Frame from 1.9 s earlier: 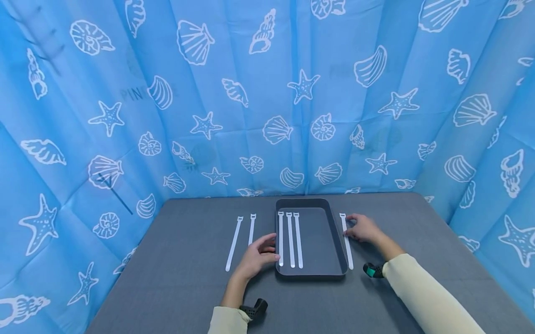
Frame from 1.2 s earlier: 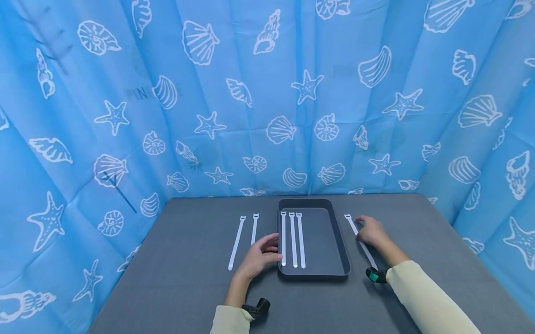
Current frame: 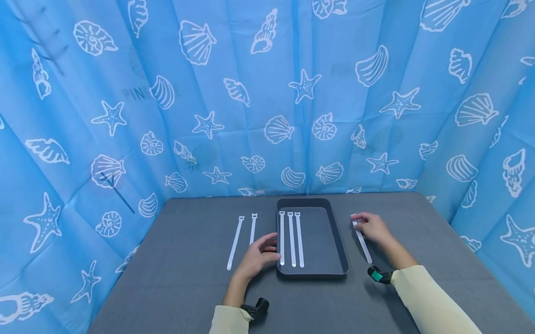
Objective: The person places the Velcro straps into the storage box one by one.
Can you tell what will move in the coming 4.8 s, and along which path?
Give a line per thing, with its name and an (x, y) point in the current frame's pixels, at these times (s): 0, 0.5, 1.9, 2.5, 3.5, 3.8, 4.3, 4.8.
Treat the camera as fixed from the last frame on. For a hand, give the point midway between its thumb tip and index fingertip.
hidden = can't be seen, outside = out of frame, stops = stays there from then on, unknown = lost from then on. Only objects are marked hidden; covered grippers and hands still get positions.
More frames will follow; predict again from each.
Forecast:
white Velcro strap: (362, 240) (359, 235) (336, 228) (315, 233) (311, 241) stops
right hand: (360, 222) (355, 220) (334, 209) (321, 216) (314, 230) stops

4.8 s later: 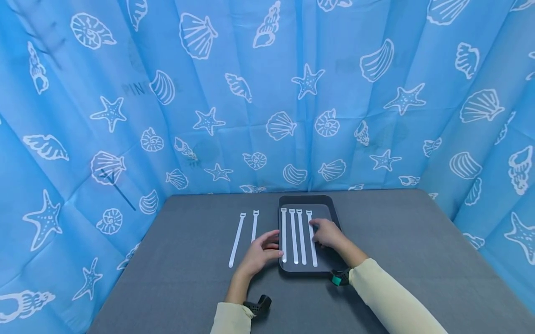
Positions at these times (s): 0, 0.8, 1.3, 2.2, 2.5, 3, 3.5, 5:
left hand: (285, 240) (286, 240) (285, 241) (285, 240) (285, 240) (286, 241) (283, 237) (259, 228)
right hand: (317, 230) (315, 227) (315, 226) (339, 214) (342, 217) (347, 228) stops

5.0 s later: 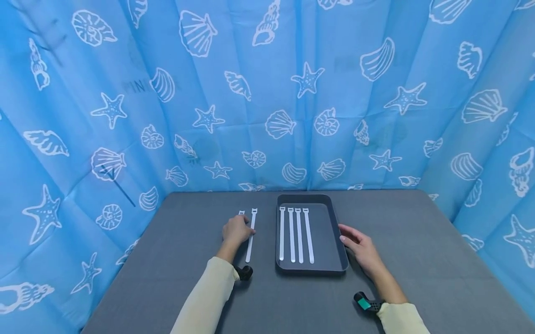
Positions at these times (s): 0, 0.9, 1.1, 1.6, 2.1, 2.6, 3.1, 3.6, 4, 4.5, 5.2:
white Velcro strap: (251, 236) (251, 236) (252, 234) (255, 239) (256, 239) (258, 239) (262, 239) stops

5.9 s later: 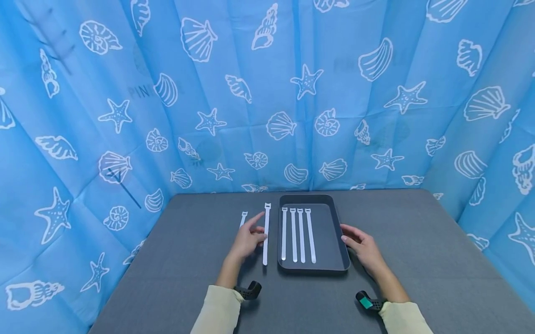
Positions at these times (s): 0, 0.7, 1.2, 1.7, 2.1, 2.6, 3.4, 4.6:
white Velcro strap: (266, 234) (276, 231) (285, 225) (302, 222) (315, 230) (325, 238) (328, 238) (330, 237)
left hand: (271, 223) (283, 223) (292, 214) (307, 213) (322, 221) (333, 228) (334, 229) (338, 245)

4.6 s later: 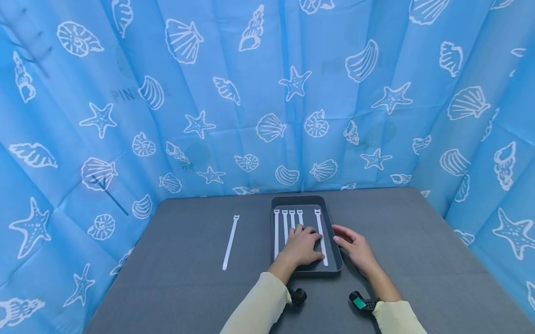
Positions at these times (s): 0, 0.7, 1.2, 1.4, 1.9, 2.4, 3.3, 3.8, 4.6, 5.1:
left hand: (330, 246) (331, 241) (318, 239) (326, 247) (331, 249) (332, 249) (319, 236) (290, 223) (263, 232) (253, 235)

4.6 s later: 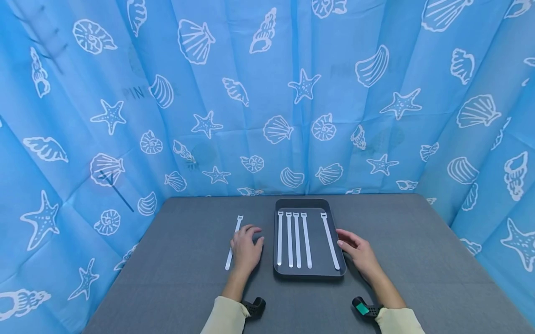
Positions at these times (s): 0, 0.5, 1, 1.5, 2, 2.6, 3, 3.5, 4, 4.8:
white Velcro strap: (233, 242) (233, 242) (234, 241) (235, 241) (238, 239) (247, 237) (254, 232) (272, 233) (289, 231) (320, 239)
left hand: (268, 233) (257, 236) (246, 234) (240, 233) (246, 232) (255, 226) (262, 221) (278, 219) (296, 216) (323, 227)

